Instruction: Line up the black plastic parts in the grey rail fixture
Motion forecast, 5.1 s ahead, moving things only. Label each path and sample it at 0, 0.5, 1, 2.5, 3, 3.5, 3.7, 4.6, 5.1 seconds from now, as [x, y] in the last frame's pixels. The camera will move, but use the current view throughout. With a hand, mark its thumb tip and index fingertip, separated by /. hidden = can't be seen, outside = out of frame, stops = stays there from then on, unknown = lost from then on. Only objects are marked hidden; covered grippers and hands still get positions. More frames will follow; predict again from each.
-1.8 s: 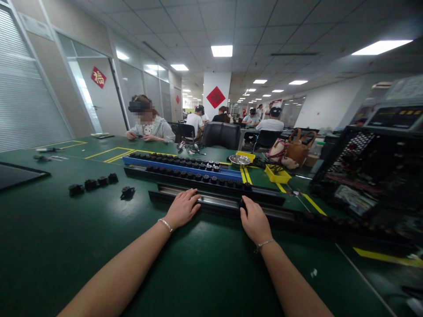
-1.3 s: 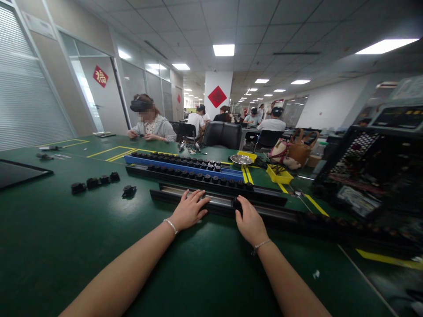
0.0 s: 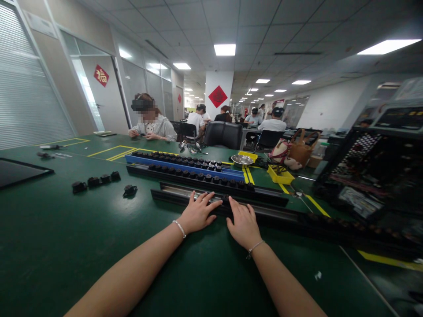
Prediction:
black plastic part: [226, 201] [224, 200] [222, 200] [210, 196] [206, 196] [203, 195] [202, 195] [192, 193] [188, 191]
left hand: [215, 217]/[221, 202] [221, 219]/[228, 204] [222, 217]/[228, 203] [215, 211]/[217, 199] [213, 209]/[213, 198] [210, 207]/[209, 196] [211, 206]/[209, 195] [200, 200]/[199, 194] [193, 200]/[194, 193]
right hand: [231, 217]/[229, 198] [234, 215]/[229, 199] [234, 214]/[229, 199] [232, 212]/[229, 205] [233, 212]/[229, 206] [233, 212]/[229, 206] [233, 212]/[229, 206] [232, 213]/[232, 204] [235, 212]/[237, 209]

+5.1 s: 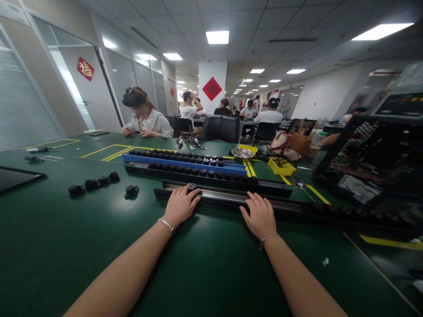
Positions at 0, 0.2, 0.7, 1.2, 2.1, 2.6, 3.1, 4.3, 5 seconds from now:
black plastic part: [192, 188] [190, 188] [183, 187] [177, 185] [157, 183] [138, 185] [119, 188] [103, 192] [103, 192]
left hand: [199, 198]/[199, 190] [197, 196]/[198, 189] [189, 193]/[190, 188] [181, 190]/[183, 187] [160, 184]/[162, 183] unknown
right hand: [242, 206]/[243, 203] [245, 206]/[247, 205] [248, 206]/[251, 207] [249, 205]/[251, 207] [250, 203]/[251, 207] [250, 203]/[251, 207] [251, 203]/[251, 208] [300, 206]/[304, 198] [298, 204]/[292, 200]

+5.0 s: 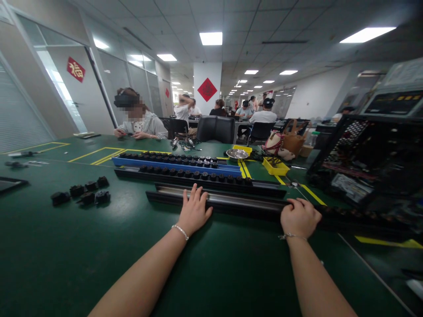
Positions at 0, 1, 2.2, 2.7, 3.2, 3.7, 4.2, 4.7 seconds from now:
black plastic part: [292, 207] [282, 204] [269, 203] [266, 203] [261, 202] [257, 202] [253, 201] [247, 202]
left hand: [212, 207]/[209, 194] [216, 207]/[215, 202] [216, 208]/[215, 201] stops
right hand: [292, 205]/[286, 201] [279, 204]/[281, 197] [267, 203]/[269, 194] [265, 203]/[266, 193] [258, 202]/[260, 195] [257, 202]/[256, 194] [253, 202]/[253, 195] [248, 203]/[247, 195]

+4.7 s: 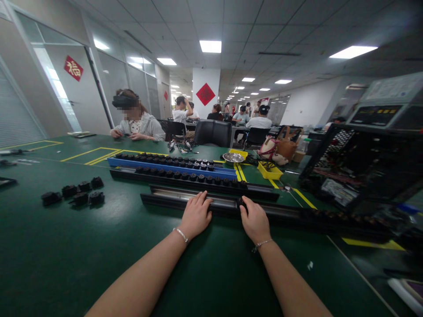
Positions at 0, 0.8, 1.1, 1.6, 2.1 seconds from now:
black plastic part: [241, 204] [236, 204] [234, 203] [231, 203] [228, 202]
right hand: [243, 206]/[242, 198] [236, 209]/[236, 196] [234, 210]/[234, 196] [234, 210]/[235, 198] [229, 212]/[231, 198]

